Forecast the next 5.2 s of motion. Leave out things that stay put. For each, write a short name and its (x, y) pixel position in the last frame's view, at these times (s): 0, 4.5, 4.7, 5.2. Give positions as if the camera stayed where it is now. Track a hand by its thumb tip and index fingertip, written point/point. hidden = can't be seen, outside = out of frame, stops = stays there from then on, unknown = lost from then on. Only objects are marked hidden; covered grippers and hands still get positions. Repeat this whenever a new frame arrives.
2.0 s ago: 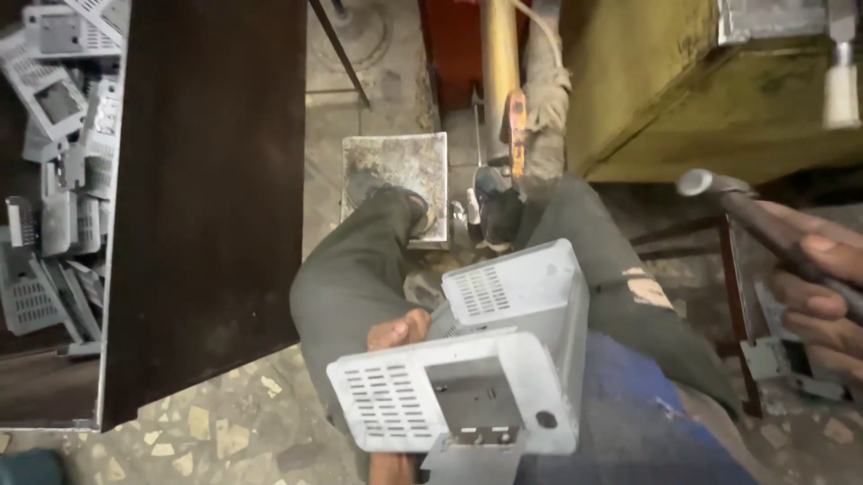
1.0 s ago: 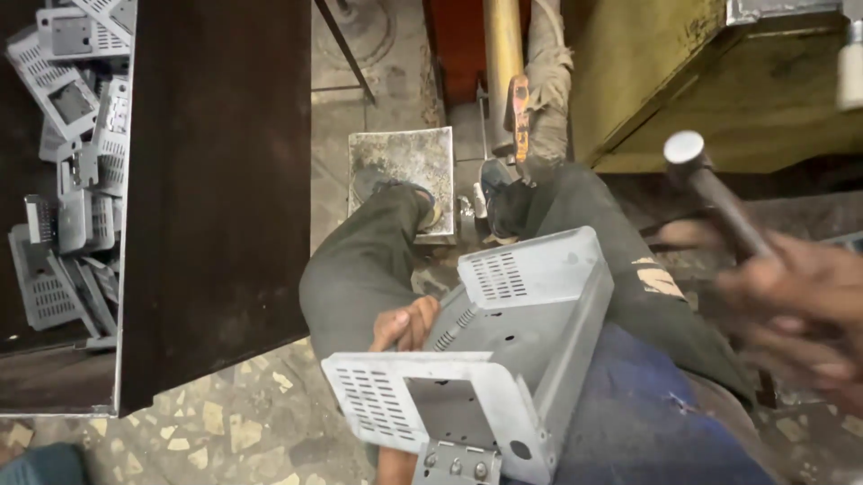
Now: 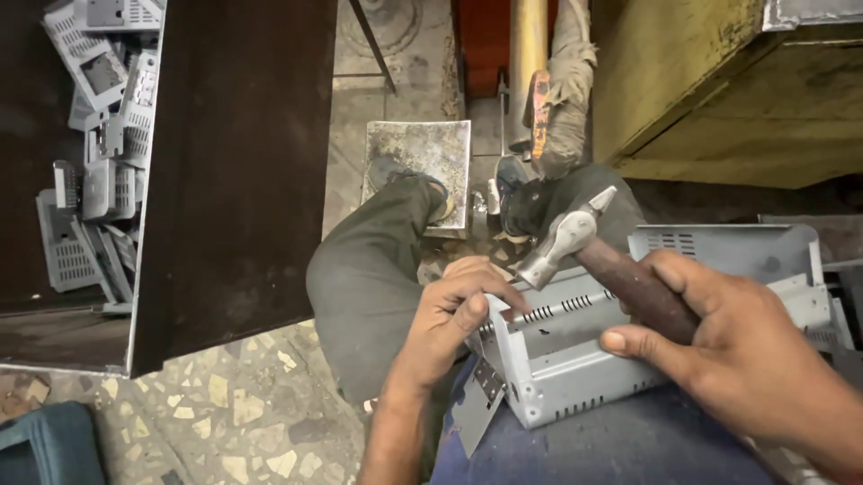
hammer with dark handle: (615, 271) outside stops
grey metal casing with hinged flap: (647, 330) (663, 270) (670, 284) (662, 301)
left hand: (481, 298)/(518, 300) (531, 313)/(547, 249) (503, 284)/(551, 246) (494, 274)/(522, 239)
right hand: (614, 338)/(640, 310) (747, 244)/(715, 201) (646, 327)/(626, 277) (711, 275)/(744, 294)

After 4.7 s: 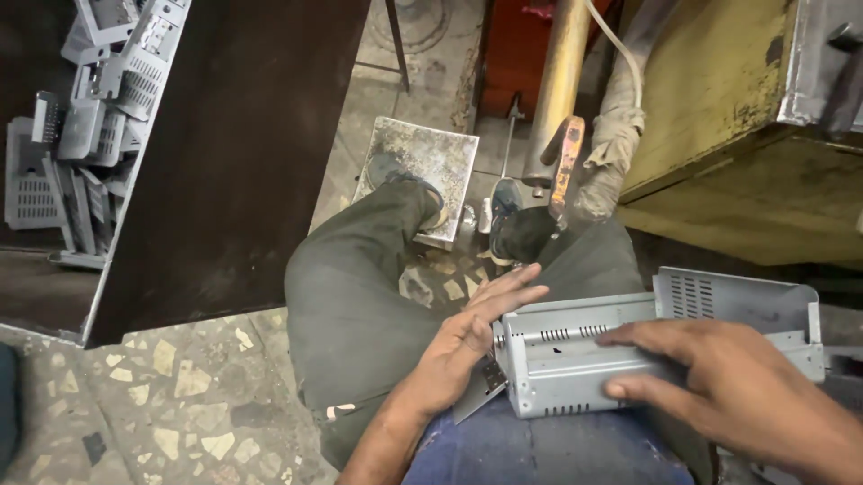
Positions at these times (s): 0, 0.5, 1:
grey metal casing with hinged flap: (654, 353) (644, 370) (603, 362)
left hand: (489, 330)/(542, 292) (482, 318)/(515, 281) (488, 301)/(516, 296)
right hand: (622, 388)/(609, 330) (695, 349)/(723, 371) (739, 322)/(690, 319)

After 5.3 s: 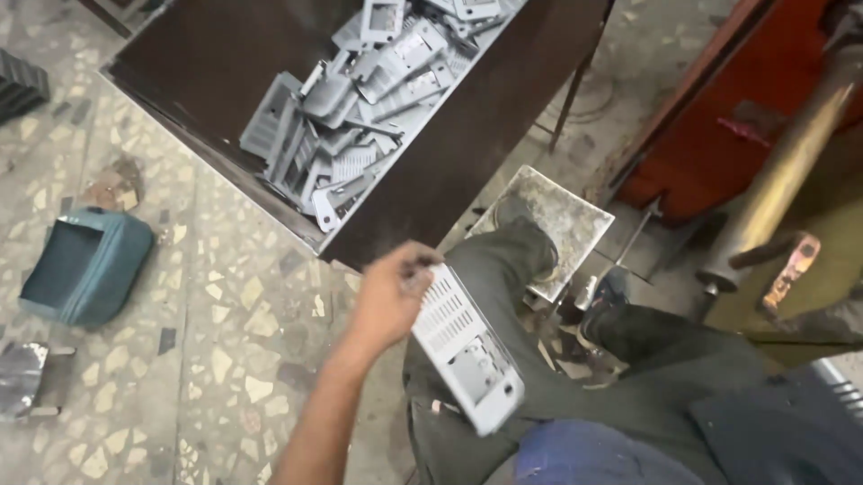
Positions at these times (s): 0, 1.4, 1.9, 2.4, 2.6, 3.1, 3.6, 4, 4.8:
grey vented end panel: (462, 348) (466, 307) (437, 244) (600, 321) (608, 325) (664, 291) (698, 254) (714, 258) hidden
grey metal casing with embossed rings: hidden hidden (775, 286) (784, 306) (777, 310) (819, 282) (851, 268) outside (830, 275)
left hand: (430, 276)/(439, 261) (465, 353)/(481, 340) (429, 217)/(451, 205) (571, 279)/(574, 272) (590, 271)/(594, 266) (692, 330)/(644, 231) (729, 321)/(683, 202) (741, 321)/(698, 198) (710, 335)/(642, 214)

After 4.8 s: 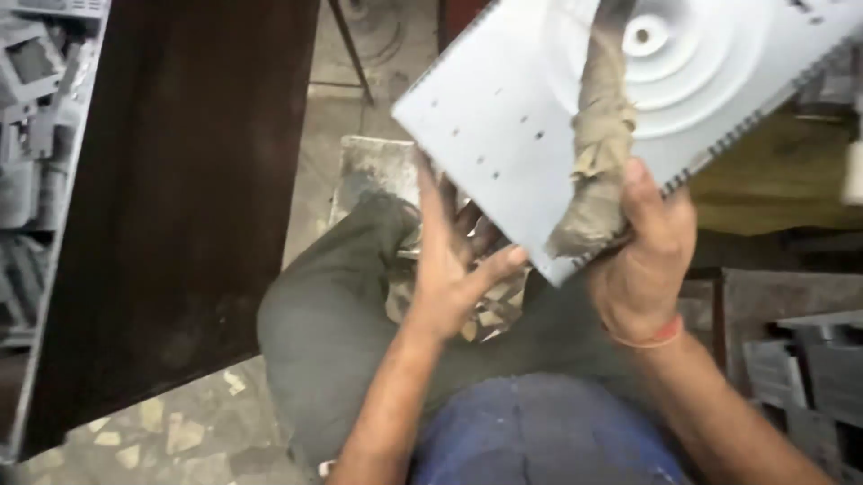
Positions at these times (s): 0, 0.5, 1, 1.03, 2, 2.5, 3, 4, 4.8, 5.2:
grey vented end panel: hidden hidden hidden hidden hidden hidden hidden (504, 219) (526, 187) (517, 210)
grey metal casing with embossed rings: (600, 108) (598, 85) (634, 89) (633, 90) (596, 104) (554, 79) (520, 66) (671, 198) (677, 156) (697, 163)
left hand: (519, 238)/(418, 127) (459, 227)/(446, 162) (508, 236)/(517, 180) (508, 235)/(518, 182) (452, 223)/(446, 168) (404, 195)/(386, 129) (387, 182)/(368, 140) (537, 254)/(519, 153) (535, 230)/(526, 137) (498, 201)/(521, 149)
right hand: (648, 150)/(626, 102) (704, 99)/(662, 97) (741, 42)/(705, 29) (740, 40)/(704, 27) (693, 85)/(647, 54) (653, 78)/(621, 66) (635, 109)/(603, 107) (593, 275)/(587, 186) (613, 238)/(609, 178) (610, 263)/(611, 199)

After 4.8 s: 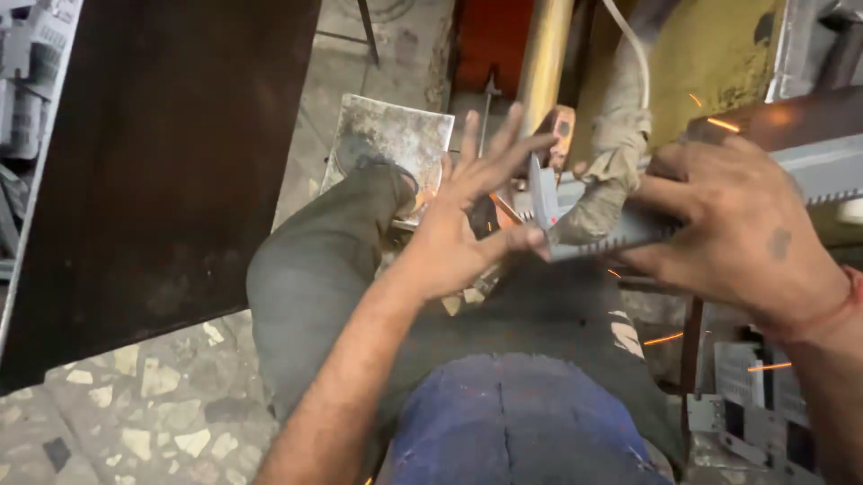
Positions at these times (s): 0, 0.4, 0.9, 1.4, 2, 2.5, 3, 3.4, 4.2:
grey vented end panel: (537, 202) (526, 226) (467, 422) (461, 423) (374, 328) (282, 226) hidden hidden hidden
grey metal casing with embossed rings: (694, 189) (716, 200) (590, 398) (574, 395) (598, 441) (434, 316) (425, 157) (431, 134) (442, 135)
left hand: (542, 248)/(543, 152) (511, 218)/(538, 165) (476, 382)/(485, 369) (483, 407)/(481, 385) (369, 405)/(413, 372) (505, 334)/(468, 321) (528, 193)/(484, 151) (530, 173)/(490, 132) (528, 172)/(495, 145)
right hand: (618, 263)/(621, 202) (612, 287)/(621, 224) outside/(572, 418) outside/(556, 451) unknown

